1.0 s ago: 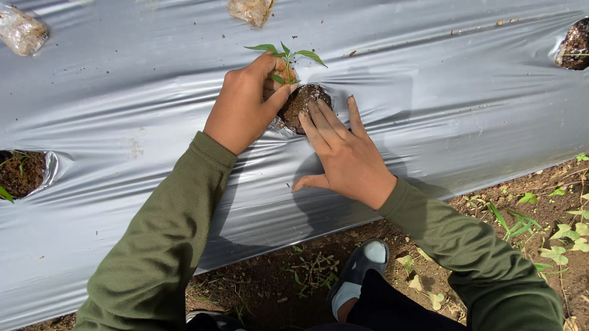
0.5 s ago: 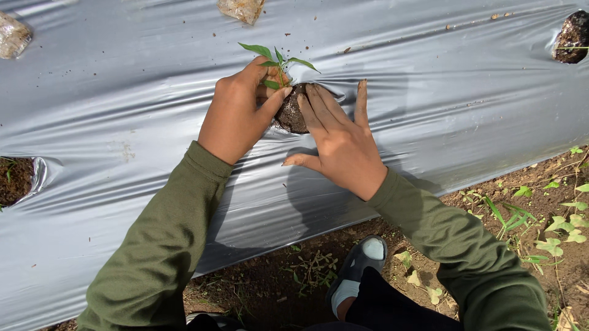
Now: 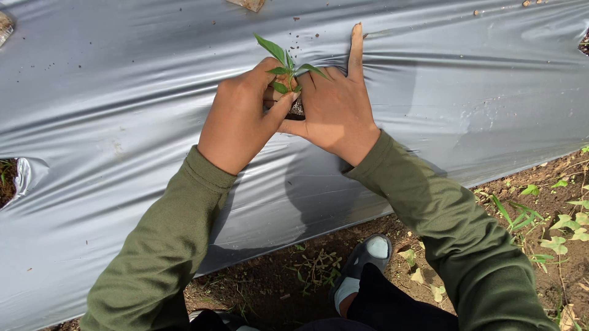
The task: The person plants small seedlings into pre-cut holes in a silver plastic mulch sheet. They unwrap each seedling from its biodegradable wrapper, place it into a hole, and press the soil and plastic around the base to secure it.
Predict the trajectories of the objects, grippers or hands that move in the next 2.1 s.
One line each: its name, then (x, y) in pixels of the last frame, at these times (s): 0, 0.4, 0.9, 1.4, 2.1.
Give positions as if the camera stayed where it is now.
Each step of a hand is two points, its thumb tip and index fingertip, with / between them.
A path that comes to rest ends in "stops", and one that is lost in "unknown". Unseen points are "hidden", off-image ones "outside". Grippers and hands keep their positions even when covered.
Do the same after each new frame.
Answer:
left hand: (288, 95)/(287, 80) (285, 95)/(282, 87) (284, 99)/(273, 92) (286, 99)/(275, 96) (295, 95)/(283, 89)
right hand: (261, 119)/(310, 97) (269, 139)/(311, 105) (281, 140)/(302, 94) (280, 153)/(298, 95) (274, 176)/(286, 107)

